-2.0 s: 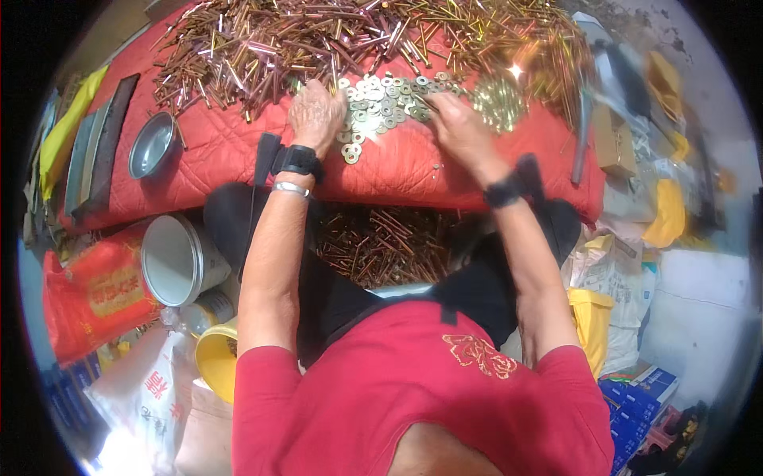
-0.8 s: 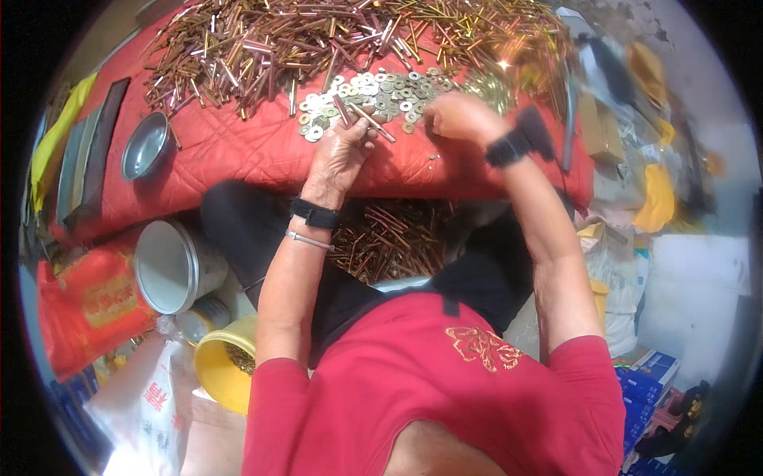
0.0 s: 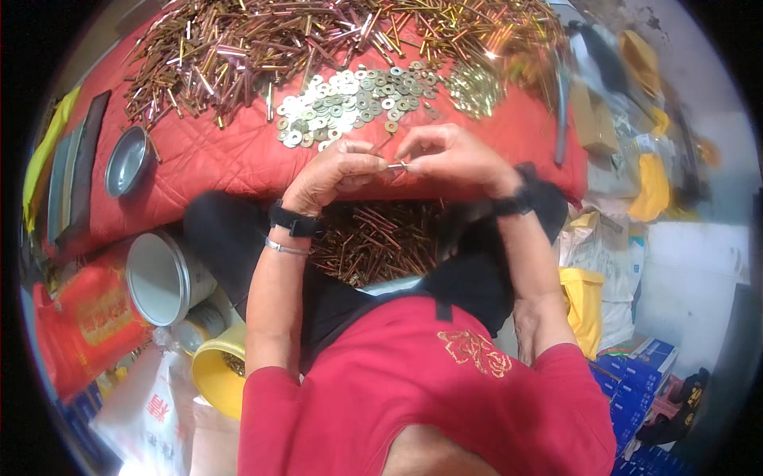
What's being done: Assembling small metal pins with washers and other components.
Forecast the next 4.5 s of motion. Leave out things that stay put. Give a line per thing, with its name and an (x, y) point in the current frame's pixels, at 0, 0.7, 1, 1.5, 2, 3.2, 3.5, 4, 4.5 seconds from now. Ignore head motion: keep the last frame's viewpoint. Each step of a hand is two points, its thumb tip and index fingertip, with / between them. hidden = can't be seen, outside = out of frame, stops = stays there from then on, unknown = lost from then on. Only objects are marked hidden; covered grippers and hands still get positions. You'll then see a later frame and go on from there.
copper-coloured metal sleeve: (391, 167) (349, 135) (349, 140) (383, 131) (382, 145) (391, 146) stops
copper-coloured metal sleeve: (345, 118) (326, 119) (333, 117) (360, 122) (361, 126) (372, 129) stops
left hand: (377, 161)/(379, 171) (340, 124)/(355, 124) (347, 125)/(362, 125) (374, 138)/(386, 141) (370, 145)/(385, 156) (381, 149)/(390, 159) stops
right hand: (414, 168)/(403, 163) (420, 96)/(424, 92) (425, 104)/(428, 98) (405, 117)/(401, 111) (405, 131)/(403, 126) (407, 126)/(399, 105) (413, 115)/(410, 87) (405, 125)/(402, 99) (402, 125)/(400, 102)

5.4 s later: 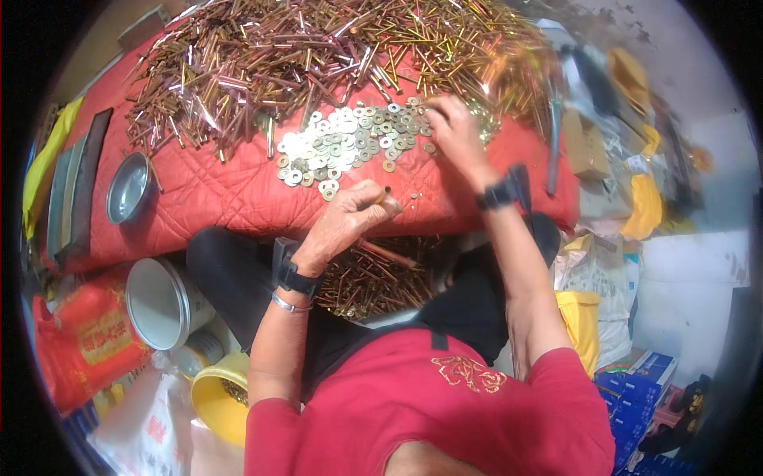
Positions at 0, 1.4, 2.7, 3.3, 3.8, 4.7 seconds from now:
copper-coloured metal sleeve: (387, 195) (359, 158) (386, 180) (381, 179) (385, 199) (357, 172)
thin brass bolt: hidden (438, 150) (408, 177) (412, 172) (403, 200) hidden
left hand: (390, 208)/(394, 213) (357, 169)/(370, 173) (377, 184)/(387, 180) (371, 181)/(381, 181) (373, 189)/(379, 188) (354, 164)/(353, 165)
right hand: (431, 113)/(429, 102) (445, 152)/(442, 150) (417, 182)/(398, 166) (423, 180)/(405, 164) (416, 206)/(403, 199) (443, 137)/(447, 131)

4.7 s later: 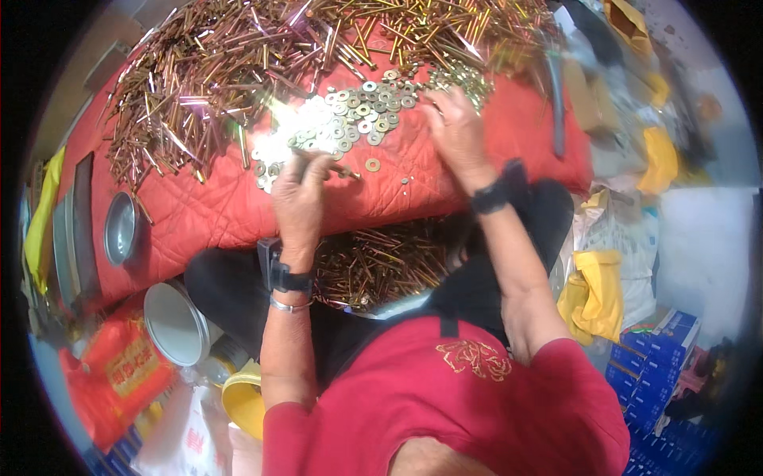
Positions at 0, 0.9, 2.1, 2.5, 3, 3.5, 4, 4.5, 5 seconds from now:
copper-coloured metal sleeve: (334, 167) (349, 144) (381, 172) (384, 173) (381, 174) (378, 173) (374, 177) hidden hidden
left hand: (329, 158)/(329, 159) (355, 163)/(361, 164) (366, 179)/(374, 197) (369, 178)/(376, 198) (366, 179)/(374, 198) (362, 181)/(371, 198) (362, 185)/(369, 201) (268, 106)/(255, 108) (279, 113)/(269, 112)
right hand: (426, 109)/(430, 101) (436, 124)/(435, 114) (389, 147)/(376, 124) (394, 146)/(382, 114) (387, 149)/(375, 125) (385, 159)/(375, 130) (383, 167)/(359, 147) (437, 48)/(425, 36) (427, 84)/(404, 70)

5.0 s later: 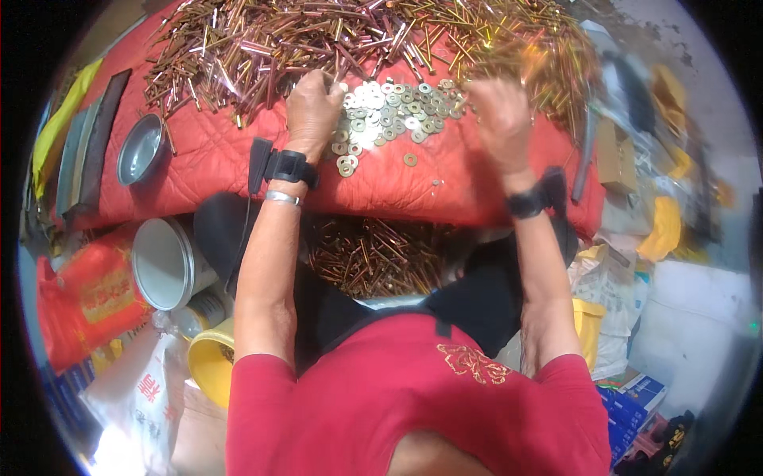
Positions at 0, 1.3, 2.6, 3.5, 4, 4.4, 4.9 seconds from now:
copper-coloured metal sleeve: hidden (362, 130) (376, 141) (375, 133) (408, 154) (404, 169) (425, 173)
thin brass bolt: (460, 104) hidden (400, 155) hidden hidden hidden hidden
left hand: (337, 85)/(328, 81) (362, 133)/(365, 123) (371, 142)/(371, 135) (368, 136)/(378, 136) (399, 158)/(403, 161) (394, 161)/(406, 175) (415, 170)/(417, 181)
right hand: (484, 103)/(470, 84) (414, 147)/(416, 147) (411, 156)/(408, 151) (479, 115)/(477, 112) (426, 148)/(419, 140) (431, 159)/(427, 149) (431, 155)/(426, 149)

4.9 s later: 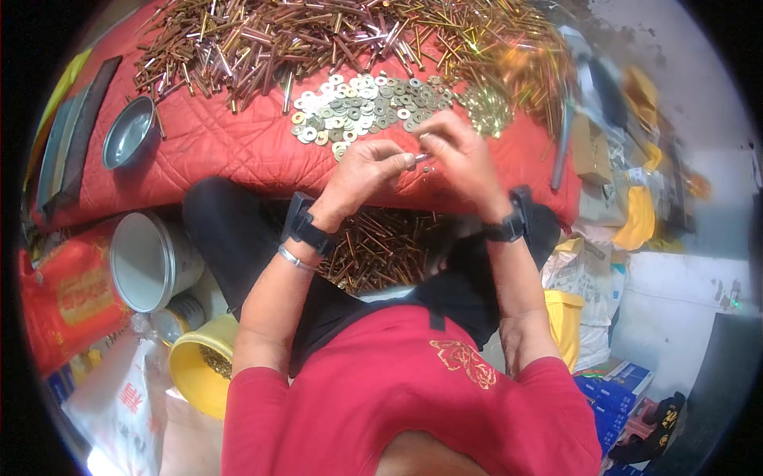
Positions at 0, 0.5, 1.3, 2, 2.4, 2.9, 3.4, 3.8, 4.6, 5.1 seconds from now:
copper-coloured metal sleeve: (418, 158) (407, 147) (415, 157) (414, 151) (411, 153) (405, 154) (402, 154) (396, 156) hidden hidden
left hand: (410, 155)/(410, 166) (399, 146)/(402, 160) (405, 157)/(405, 169) (404, 151)/(404, 164) (403, 151)/(405, 164) (400, 152)/(400, 166) (392, 153)/(394, 165) (388, 154)/(393, 163) (375, 65)/(347, 58) (349, 61)/(345, 58)
right hand: (424, 142)/(419, 136) (425, 146)/(420, 137) (428, 154)/(428, 156) (429, 132)/(428, 103) (422, 138)/(421, 109) (415, 144)/(415, 114) (412, 140)/(412, 110) (406, 141)/(398, 125) (486, 78)/(483, 73) (467, 134)/(471, 128)

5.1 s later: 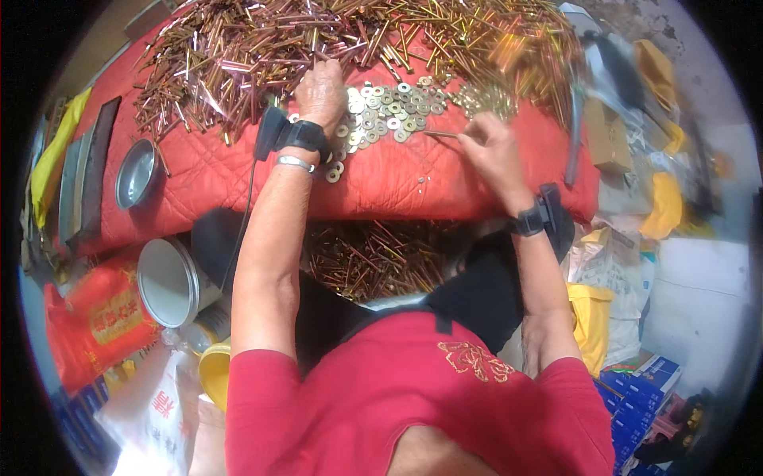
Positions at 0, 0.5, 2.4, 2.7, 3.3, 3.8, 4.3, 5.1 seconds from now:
pinkish metal sleeve: hidden (292, 127) hidden (348, 172) (380, 137) (390, 148) (402, 158) (392, 153)
copper-coloured metal sleeve: hidden (318, 110) hidden (346, 129) (334, 142) (344, 143) (360, 149) (350, 141)
thin brass bolt: (442, 134) (409, 139) hidden hidden hidden hidden hidden hidden
left hand: (335, 75)/(331, 72) (312, 120)/(327, 113) (363, 150)/(373, 159) (337, 139)/(362, 143) (362, 148)/(376, 151) (375, 151)/(384, 158) (384, 159)/(388, 165) (378, 155)/(383, 162)
right hand: (463, 136)/(466, 129) (415, 144)/(412, 137) (381, 130)/(380, 121) (472, 116)/(468, 110) (408, 125)/(406, 121) (412, 134)/(401, 123) (415, 134)/(406, 118) (407, 138)/(404, 103)

